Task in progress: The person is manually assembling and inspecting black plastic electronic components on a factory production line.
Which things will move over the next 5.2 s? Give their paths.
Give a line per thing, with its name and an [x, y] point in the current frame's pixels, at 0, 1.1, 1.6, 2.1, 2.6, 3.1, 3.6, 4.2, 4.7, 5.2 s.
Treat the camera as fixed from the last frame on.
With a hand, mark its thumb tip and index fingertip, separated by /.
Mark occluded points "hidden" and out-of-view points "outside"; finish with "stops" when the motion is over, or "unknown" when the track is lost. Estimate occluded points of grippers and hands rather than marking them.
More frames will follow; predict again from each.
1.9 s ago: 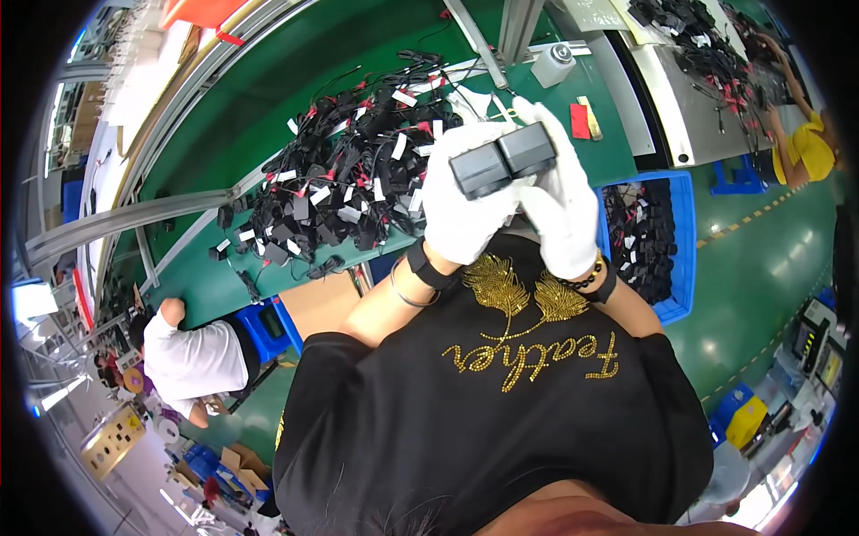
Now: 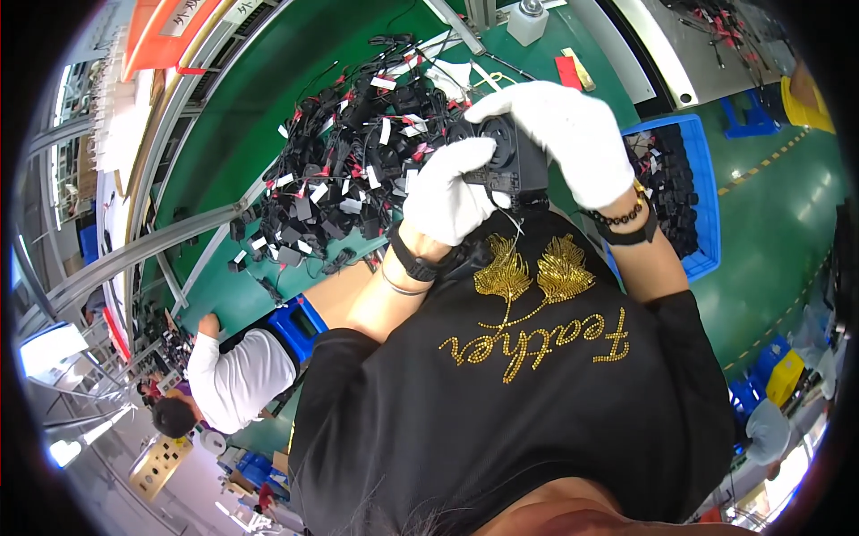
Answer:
pair of black power adapters: [507, 158] [519, 131] [468, 91] [451, 22] [469, 78] [542, 42] hidden hidden hidden hidden
left hand: [480, 141]/[512, 111] [498, 112]/[514, 105] [479, 98]/[475, 70] [261, 63]/[280, 13] [473, 22]/[465, 10] [575, 92]/outside [477, 55]/[452, 26] [488, 176]/[471, 159] [372, 154]/[334, 157] [349, 118]/[309, 117]
right hand: [526, 121]/[500, 106] [539, 102]/[512, 76] [473, 135]/[487, 50] [516, 2]/outside [487, 52]/[444, 39] [597, 46]/[535, 12] unknown

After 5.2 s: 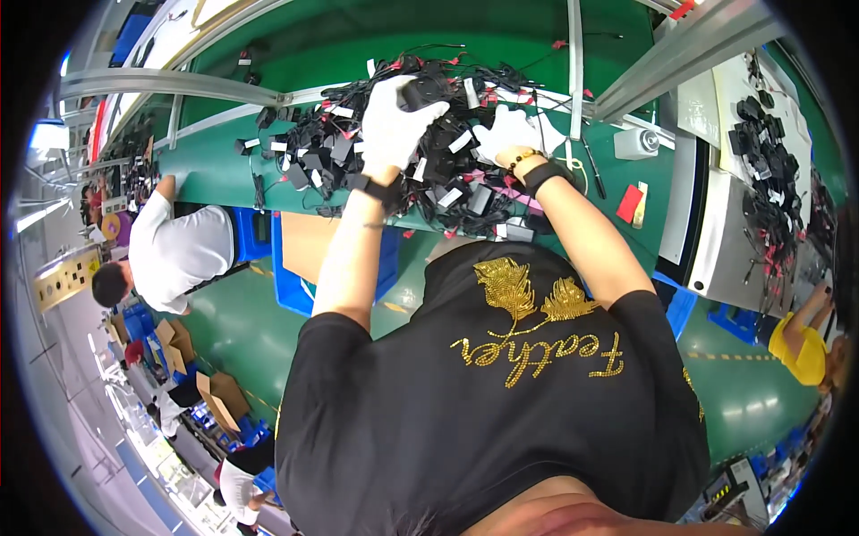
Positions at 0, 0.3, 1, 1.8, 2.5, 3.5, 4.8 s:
black power adapter: [423, 92] [347, 97] [451, 135] [450, 155] [484, 207] [383, 209] [389, 220]
black power adapter: hidden [496, 101] [528, 134] [523, 155] [518, 173] [415, 181] [422, 188]
left hand: [441, 110]/[408, 81] [294, 111]/[339, 71] [405, 112]/[465, 100] [470, 170]/[472, 133] [522, 203]/[503, 158] [422, 205]/[394, 170] [429, 214]/[401, 178]
right hand: [477, 132]/[499, 118] [491, 123]/[506, 108] [511, 155]/[545, 83] [496, 178]/[528, 114] [539, 163]/[521, 136] [568, 178]/[572, 180] [560, 55]/[569, 49]

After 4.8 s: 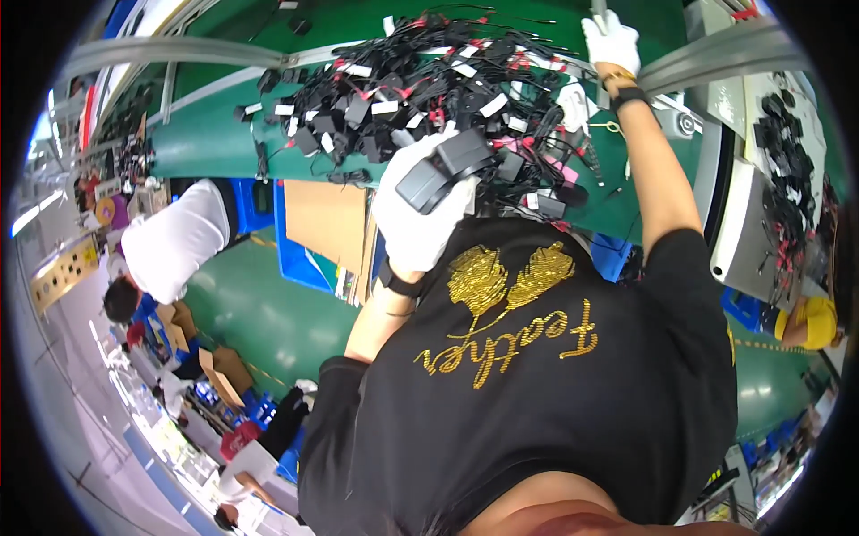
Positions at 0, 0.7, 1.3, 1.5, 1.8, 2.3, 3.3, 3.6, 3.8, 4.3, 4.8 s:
black power adapter: [424, 186] [486, 200] [504, 208] [506, 207] [493, 217] [505, 214] [510, 215] [485, 210] [414, 177] [458, 184] [470, 184]
black power adapter: [464, 153] [543, 175] [562, 182] [563, 181] [547, 188] [559, 188] [560, 190] [540, 182] [462, 138] [504, 152] [514, 145]
thin white pick tool: hidden [636, 243] [688, 242] [686, 235] [714, 255] [701, 239] [730, 265] [738, 231] [674, 182] [652, 189] [652, 189]
small white wiping cloth: hidden hidden hidden hidden hidden hidden hidden hidden hidden [567, 98] [647, 121]
left hand: [470, 182]/[441, 140] [523, 197]/[521, 146] [537, 204]/[544, 153] [536, 202]/[543, 155] [525, 206]/[533, 160] [535, 213]/[541, 164] [537, 217]/[545, 169] [520, 202]/[514, 153] [480, 171]/[441, 113] [500, 176]/[490, 132] [512, 172]/[492, 129]
right hand: [598, 29]/[607, 23] [617, 193]/[603, 168] [623, 199]/[615, 176] [628, 202]/[614, 178] [640, 179]/[622, 159] [642, 210]/[618, 182] [642, 194]/[621, 162] [668, 171]/[667, 151] [647, 159]/[648, 154] [564, 98]/[574, 108] [659, 136]/[644, 116]

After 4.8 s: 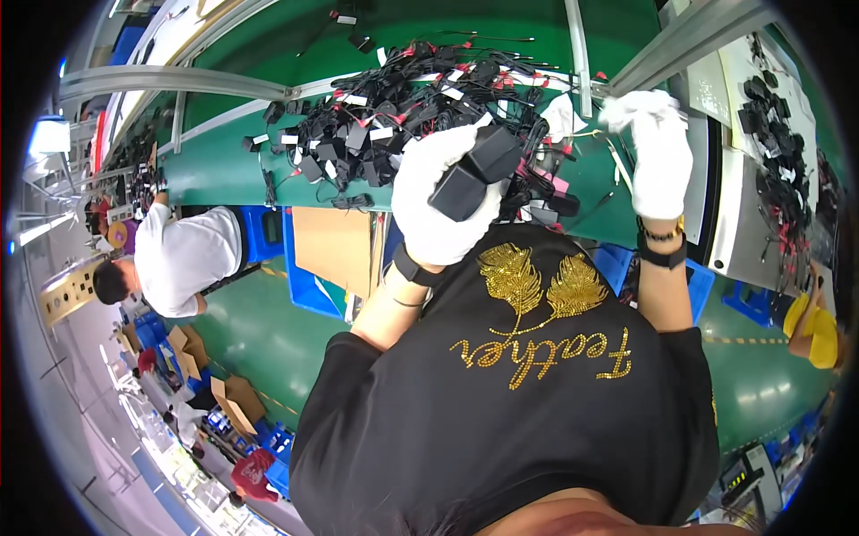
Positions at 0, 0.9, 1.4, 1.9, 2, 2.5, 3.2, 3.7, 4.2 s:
black power adapter: [458, 193] [482, 199] [479, 196] [483, 191] [475, 200] [485, 200] [461, 168] [464, 172] [475, 179]
black power adapter: [494, 153] [518, 151] [517, 156] [519, 150] [516, 163] [517, 151] [508, 171] [506, 182] [505, 167]
small white wiping cloth: [617, 113] [524, 177] [551, 141] [548, 150] [578, 126] [503, 171] [518, 145] [575, 129] [564, 126]
left hand: [496, 179]/[470, 139] [511, 174]/[496, 145] [510, 175]/[495, 143] [513, 170]/[496, 138] [507, 172]/[492, 139] [511, 189]/[507, 149] [503, 188]/[489, 139] [474, 179]/[505, 153] [495, 173]/[512, 154]
right hand: [631, 125]/[614, 108] [568, 191]/[544, 147] [573, 181]/[552, 143] [581, 178]/[558, 141] [606, 165]/[591, 128] [554, 196]/[527, 160] [568, 162]/[552, 137] [607, 155]/[580, 121] [584, 136]/[572, 121]

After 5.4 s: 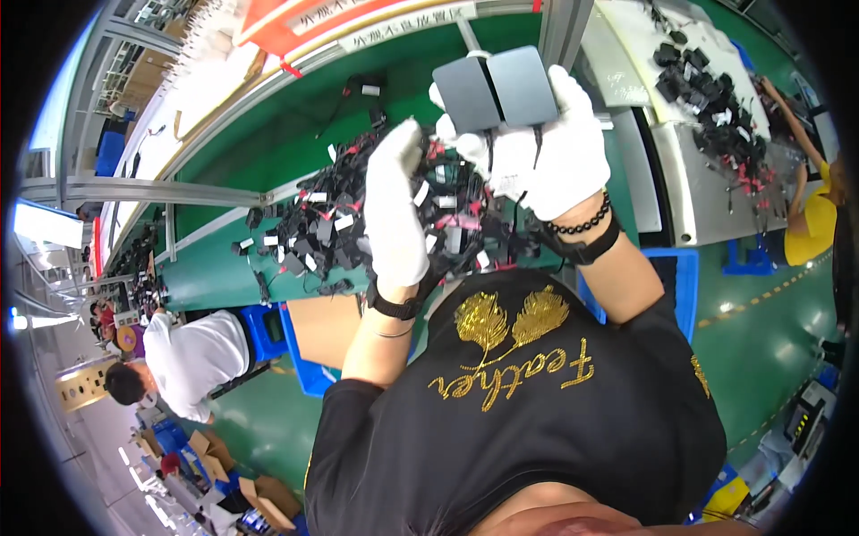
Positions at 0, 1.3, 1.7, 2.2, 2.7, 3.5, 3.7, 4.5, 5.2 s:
black power adapter: [522, 87] [514, 151] [500, 152] hidden hidden hidden hidden hidden hidden
left hand: [398, 164]/[420, 131] [518, 89]/[512, 80] [526, 189]/[496, 112] [457, 185]/[443, 151] [450, 220]/[446, 209] [459, 229]/[451, 216] [469, 221]/[463, 211] [388, 190]/[370, 183] [361, 141]/[356, 133]
right hand: [552, 71]/[474, 64] [531, 124]/[496, 114] [530, 140]/[486, 120] unknown

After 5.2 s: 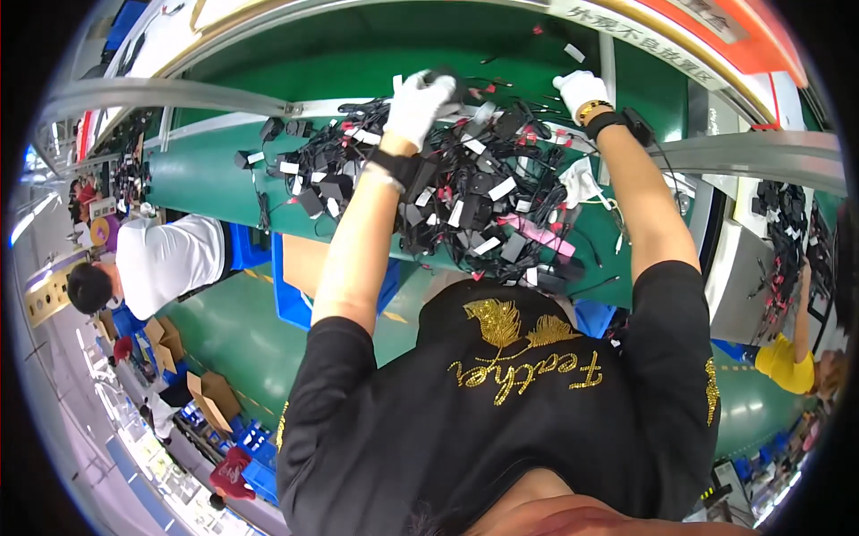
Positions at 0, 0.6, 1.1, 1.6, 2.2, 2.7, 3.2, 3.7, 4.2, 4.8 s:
black power adapter: [444, 86] [423, 206] [477, 272] [512, 267] [500, 256] [505, 286] [513, 274] [521, 262] [524, 294] [534, 305]
black power adapter: [596, 108] [604, 126] [578, 269] [589, 301] [584, 294] [623, 323] [599, 298] [598, 305] [593, 342] [589, 336]
left hand: [453, 91]/[446, 75] [356, 184]/[455, 178] [489, 273]/[481, 237] [530, 277]/[526, 215] [532, 280]/[504, 201] [476, 241]/[540, 246] [531, 271]/[522, 236] [547, 296]/[530, 221] [568, 321]/[547, 265] [569, 314]/[557, 281]
right hand: [557, 82]/[565, 87] [628, 121]/[600, 89] [609, 234]/[554, 209] [584, 295]/[558, 243] [562, 316]/[577, 223] [631, 290]/[595, 263] [564, 302]/[615, 228] [575, 298]/[611, 259] [578, 332]/[603, 267] [556, 302]/[580, 271]

